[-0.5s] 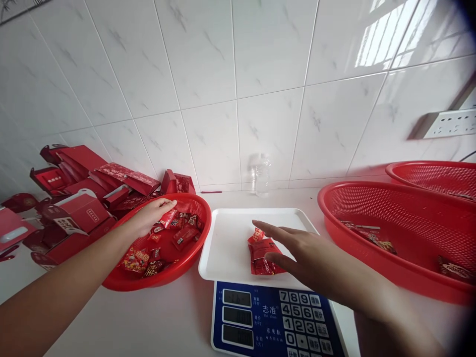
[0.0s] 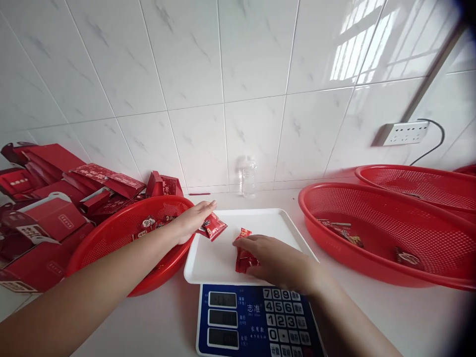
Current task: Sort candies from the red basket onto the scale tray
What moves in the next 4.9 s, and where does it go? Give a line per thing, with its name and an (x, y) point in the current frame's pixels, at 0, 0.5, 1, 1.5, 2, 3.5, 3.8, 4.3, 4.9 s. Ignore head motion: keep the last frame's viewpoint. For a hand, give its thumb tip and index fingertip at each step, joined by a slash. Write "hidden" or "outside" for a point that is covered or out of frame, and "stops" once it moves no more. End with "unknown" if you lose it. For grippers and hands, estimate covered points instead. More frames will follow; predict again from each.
large red snack packet: (245, 260) (264, 245) (265, 244) (261, 246) stops
red packet with black character: (214, 227) (242, 248) (240, 243) stops
dark red packet with white label: (202, 231) (221, 253) (226, 246) (223, 242) stops
maroon packet with nut pictures: hidden hidden hidden hidden hidden hidden (145, 225) (229, 254) (214, 212)
red candy with yellow lettering: hidden hidden hidden hidden hidden hidden (157, 227) (233, 226) (250, 230)
tiny red and white candy: hidden hidden hidden hidden hidden hidden hidden (215, 229) (191, 206)
left hand: (218, 201)/(218, 210) (237, 239)/(238, 230) (229, 238)/(234, 222) unknown
right hand: (253, 267)/(233, 247) (270, 237)/(258, 241) (273, 236)/(258, 240) (260, 233)/(252, 225) (256, 236)/(249, 224) (258, 236)/(248, 222) (257, 235)/(246, 223) (241, 233)/(237, 232) (261, 229)/(252, 223)

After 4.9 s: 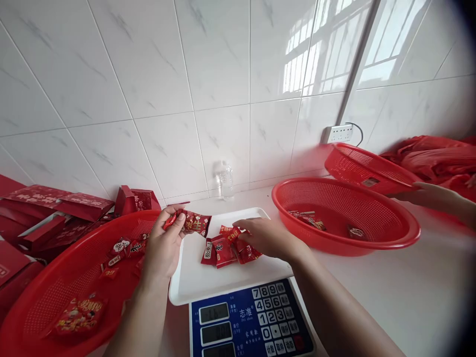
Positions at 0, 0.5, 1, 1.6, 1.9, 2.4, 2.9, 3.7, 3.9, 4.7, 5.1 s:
maroon packet with nut pictures: (195, 223) (199, 225) (215, 231) (219, 216) (226, 213) (226, 215) (225, 217) (230, 218) (237, 225) (204, 226) (173, 216)
tiny red and white candy: (170, 221) (177, 225) (197, 234) (196, 231) (192, 231) hidden hidden hidden (219, 231) stops
left hand: (188, 212)/(183, 209) (195, 217)/(190, 213) (213, 226)/(210, 220) (197, 218)/(196, 223) (205, 224)/(201, 225) (212, 240)/(215, 222) (202, 257)/(205, 257) (224, 251)/(226, 233) (227, 261)/(231, 240) (203, 228)/(215, 215) (175, 211)/(189, 212)
right hand: (244, 232)/(234, 227) (243, 241)/(239, 242) (222, 237)/(225, 239) (230, 220)/(233, 229) (234, 216)/(235, 221) (235, 218)/(235, 221) (235, 220)/(235, 225) (237, 221)/(239, 227) (243, 225)/(247, 232) (229, 239)/(217, 226) (243, 264)/(230, 251)

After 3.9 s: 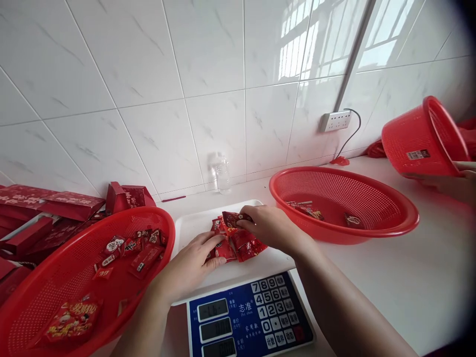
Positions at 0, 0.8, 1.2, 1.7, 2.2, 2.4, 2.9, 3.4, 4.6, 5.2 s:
maroon packet with nut pictures: (234, 220) (195, 227) (157, 217) (210, 233) (237, 221) (228, 231) (232, 224) stops
left hand: (225, 257)/(228, 235) (196, 226)/(209, 211) (164, 209)/(181, 209) (218, 232)/(225, 218) (182, 219)/(181, 198) (181, 219)/(180, 198) (178, 219)/(178, 196) (180, 219)/(183, 199) (221, 261)/(230, 239) (209, 254)/(215, 251)
right hand: (240, 219)/(244, 226) (225, 236)/(213, 223) (241, 260)/(228, 246) (221, 243)/(210, 217) (239, 218)/(238, 218) (222, 228)/(219, 212) (203, 263)/(197, 240) (267, 160)/(257, 154) (251, 260)/(236, 246) (251, 260)/(236, 245)

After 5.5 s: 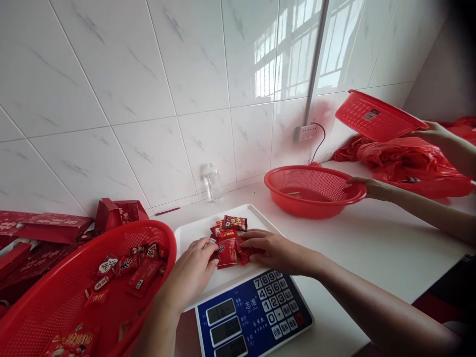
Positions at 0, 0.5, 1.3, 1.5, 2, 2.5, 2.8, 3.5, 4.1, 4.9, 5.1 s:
maroon packet with nut pictures: (235, 223) (235, 223) (235, 223) (235, 223) (235, 223) (233, 221) (268, 198) hidden hidden hidden hidden
red candy with yellow lettering: (227, 234) (227, 234) (227, 234) (227, 234) (227, 234) (227, 234) (227, 234) (224, 236) hidden hidden (304, 222)
left hand: (216, 257)/(221, 249) (222, 258)/(227, 243) (221, 260)/(223, 243) (221, 261)/(223, 244) (221, 259)/(222, 241) (219, 258)/(220, 241) (219, 259)/(220, 241) (224, 266)/(225, 245) unknown
right hand: (251, 257)/(236, 247) (247, 237)/(235, 226) (290, 230)/(286, 213) (296, 226)/(291, 214) (262, 227)/(254, 214) (238, 224)/(228, 212) (264, 199)/(257, 194) (230, 232)/(223, 220) (232, 220)/(221, 218) (248, 213)/(238, 208) (223, 234)/(208, 230)

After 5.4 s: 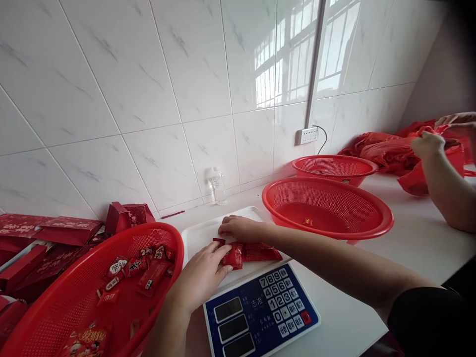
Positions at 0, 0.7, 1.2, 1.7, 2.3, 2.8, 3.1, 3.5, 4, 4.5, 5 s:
large red snack packet: (261, 253) (261, 253) (256, 249) (257, 230) (258, 232) (286, 197) hidden hidden hidden hidden hidden
red packet with black character: (234, 256) (234, 256) (235, 250) (225, 233) (211, 226) (216, 233) (223, 235) (231, 249) (271, 209) hidden hidden
dark red packet with white label: hidden (217, 256) (217, 256) (217, 256) (217, 256) (217, 256) (217, 256) (219, 252) (221, 249) (227, 242) (235, 242)
left hand: (231, 264)/(234, 245) (234, 264)/(232, 244) (234, 258)/(234, 242) (215, 226)/(220, 235) (210, 222)/(209, 225) (219, 229)/(214, 228) (226, 232)/(221, 232) (227, 231)/(229, 245) (224, 246)/(227, 241) (226, 255)/(233, 238) (239, 244)/(242, 248)
right hand: (227, 236)/(218, 237) (285, 198)/(281, 195) (260, 264)/(243, 243) (260, 226)/(247, 212) (255, 221)/(250, 226) (286, 195)/(283, 190) (258, 223)/(254, 216) (232, 241)/(245, 259) (279, 211)/(290, 224) (258, 234)/(253, 229) (239, 239)/(236, 253)

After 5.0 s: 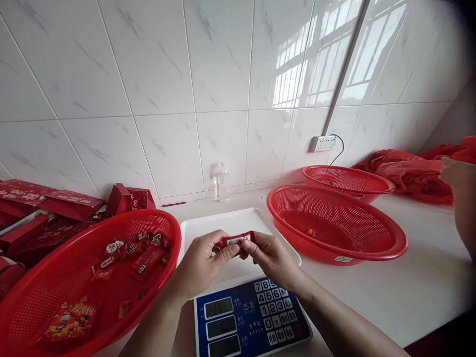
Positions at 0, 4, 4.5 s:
dark red packet with white label: (237, 241) (314, 236) (314, 236)

